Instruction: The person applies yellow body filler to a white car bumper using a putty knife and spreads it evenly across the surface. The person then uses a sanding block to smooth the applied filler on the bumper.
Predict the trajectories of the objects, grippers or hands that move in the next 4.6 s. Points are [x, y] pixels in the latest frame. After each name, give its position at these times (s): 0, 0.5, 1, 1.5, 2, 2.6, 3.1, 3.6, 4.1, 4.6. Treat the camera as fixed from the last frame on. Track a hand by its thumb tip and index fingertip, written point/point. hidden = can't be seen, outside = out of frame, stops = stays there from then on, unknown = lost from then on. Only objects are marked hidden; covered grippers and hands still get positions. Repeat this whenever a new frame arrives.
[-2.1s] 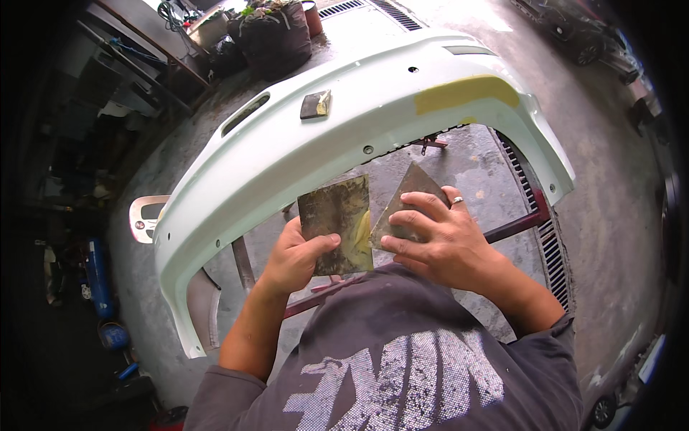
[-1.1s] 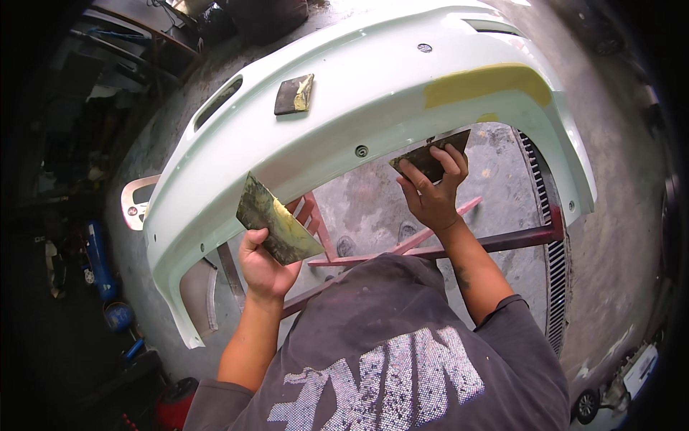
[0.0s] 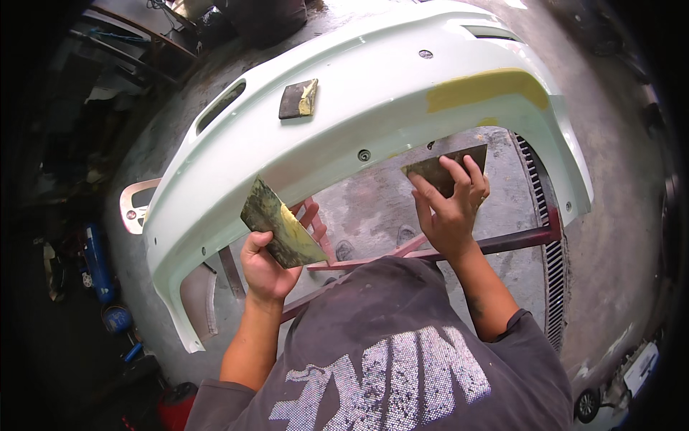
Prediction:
smaller tapered metal putty spreader: [447, 172] [441, 150] [462, 157] [429, 160] [432, 168] [437, 160] [437, 160] [451, 156] [426, 165] [427, 165]
right hand: [420, 191]/[413, 182] [418, 180]/[405, 163] [429, 181]/[424, 160] [400, 179]/[403, 163] [406, 186]/[408, 172] [406, 179]/[408, 163] [412, 186]/[404, 170] [423, 180]/[417, 160] [401, 187]/[402, 168] [405, 187]/[406, 171]

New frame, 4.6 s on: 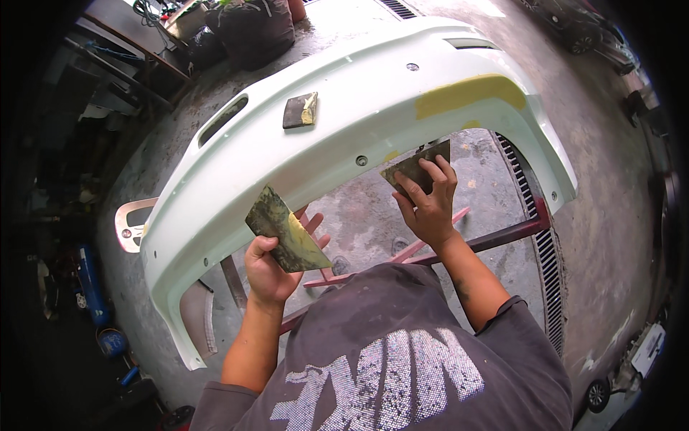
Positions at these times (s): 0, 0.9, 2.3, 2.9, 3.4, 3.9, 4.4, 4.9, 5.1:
large rectangular metal putty spreader: [284, 232] [366, 239] [349, 230] [407, 234] [448, 276] [553, 294] [609, 264] [606, 238] [541, 226]
smaller tapered metal putty spreader: [418, 169] [419, 252] [464, 229] [486, 226] [487, 275] [573, 301] [636, 243] [616, 207] [619, 181]
left hand: [272, 242]/[292, 199] [361, 245]/[378, 222] [337, 228]/[347, 212] [405, 242]/[409, 210] [440, 280]/[450, 256] [556, 298]/[558, 274] [614, 268]/[611, 248] [610, 242]/[607, 221] [543, 237]/[540, 211]
right hand: [398, 192]/[398, 175] [402, 297]/[400, 267] [477, 232]/[461, 211] [489, 253]/[478, 241] [485, 314]/[470, 305] [557, 311]/[568, 326] [628, 259]/[632, 263] [615, 230]/[611, 233] [633, 193]/[626, 180]

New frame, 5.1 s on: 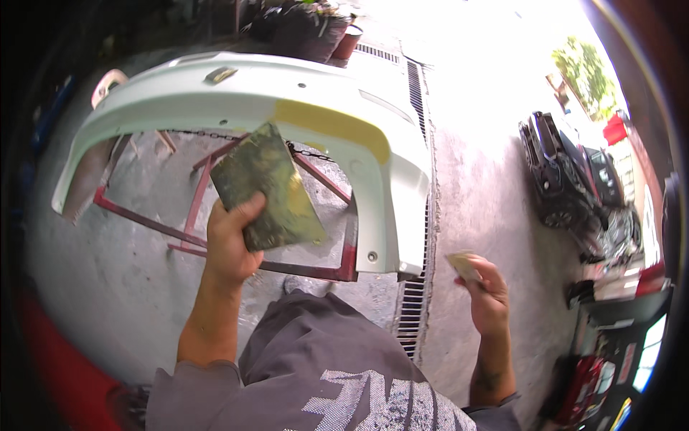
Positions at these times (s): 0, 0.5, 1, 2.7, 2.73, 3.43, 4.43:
large rectangular metal putty spreader: [266, 191] [307, 177] [323, 167] [332, 181] stops
smaller tapered metal putty spreader: [463, 266] [421, 150] [393, 129] [386, 113] [381, 112] [389, 119] [390, 120]
left hand: [262, 201]/[272, 179] [295, 176]/[309, 156] [311, 171]/[324, 152] [320, 184]/[338, 165] [321, 183]/[341, 164] [320, 186]/[339, 168] [321, 186]/[335, 165]
right hand: [484, 288]/[475, 268] [428, 176]/[411, 157] [394, 156]/[380, 146] [389, 139]/[375, 134] [386, 137]/[372, 133] [401, 140]/[377, 136] [394, 153]/[380, 140]

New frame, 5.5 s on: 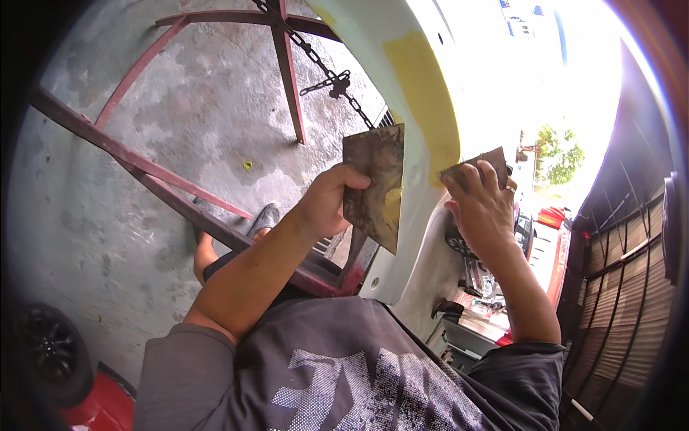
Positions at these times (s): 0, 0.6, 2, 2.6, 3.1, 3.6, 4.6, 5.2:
large rectangular metal putty spreader: [375, 185] [375, 188] [375, 192] [365, 188] [368, 191] [386, 245] [326, 240] [361, 243]
smaller tapered metal putty spreader: [476, 173] [468, 172] [497, 186] [476, 164] [484, 186] [500, 283] [452, 281] [449, 296]
left hand: [364, 178]/[395, 161] [364, 180]/[394, 165] [358, 184]/[392, 167] [354, 183]/[393, 159] [356, 183]/[395, 160] [376, 244]/[403, 227] [321, 257]/[324, 214] [362, 250]/[364, 217]
right hand: [454, 205]/[449, 180] [442, 195]/[443, 169] [472, 218]/[466, 197] [454, 192]/[449, 167] [462, 222]/[458, 199] [487, 341]/[495, 303] [434, 300]/[448, 281] [427, 318]/[445, 298]

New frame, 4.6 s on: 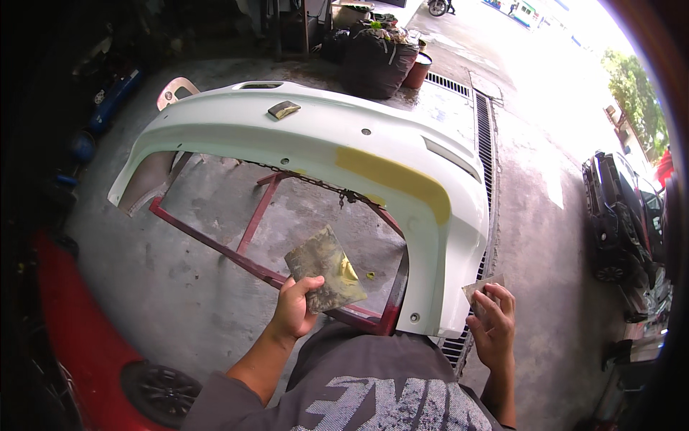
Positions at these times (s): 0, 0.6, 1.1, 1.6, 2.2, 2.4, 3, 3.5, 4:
large rectangular metal putty spreader: [325, 272] [345, 270] [491, 324] [524, 342] [533, 286] [535, 261] [577, 242] [582, 251] [606, 297]
smaller tapered metal putty spreader: [482, 295] [490, 312] [543, 353] [564, 372] [570, 318] [577, 288] [591, 238] [600, 264] [607, 298]
left hand: [318, 277]/[326, 261] [337, 270]/[346, 256] [489, 316]/[495, 313] [524, 342]/[524, 339] [533, 287]/[531, 287] [534, 262]/[533, 262] [578, 239]/[575, 236] [584, 247]/[579, 244] [607, 305]/[604, 297]
right hand: [469, 319]/[477, 296] [469, 339]/[484, 316] [536, 365]/[542, 351] [575, 379]/[570, 368] [576, 322]/[574, 313] [582, 292]/[581, 283] [593, 239]/[594, 232] [603, 261]/[597, 256] [610, 296]/[605, 290]

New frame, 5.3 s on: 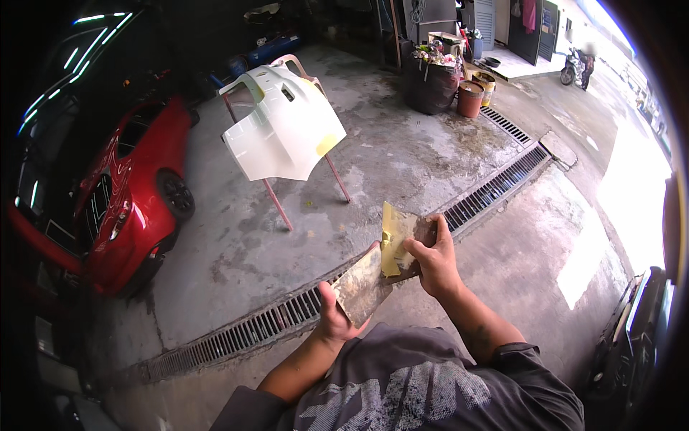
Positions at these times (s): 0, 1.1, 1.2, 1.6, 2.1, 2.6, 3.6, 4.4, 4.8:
large rectangular metal putty spreader: [363, 287] [366, 282] [370, 280] [386, 257] [375, 258] [387, 251] [381, 256] [380, 255] [362, 269]
smaller tapered metal putty spreader: [405, 241] [366, 241] [361, 242] [336, 241] [329, 257] [326, 262] [330, 275] [333, 275] [327, 278]
left hand: [316, 284]/[374, 247] [356, 272]/[357, 261] [354, 263]/[357, 256] [324, 245]/[327, 242] [317, 267]/[334, 231] [277, 246]/[325, 229] [292, 278]/[355, 245] [293, 273]/[349, 250] [306, 269]/[358, 251]
right hand: [404, 239]/[414, 227] [385, 249]/[390, 252] [378, 252]/[383, 251] [392, 258]/[420, 234] [380, 261]/[386, 243] [387, 244]/[400, 230] [375, 248]/[394, 230] [373, 249]/[395, 228] [354, 266]/[374, 248]

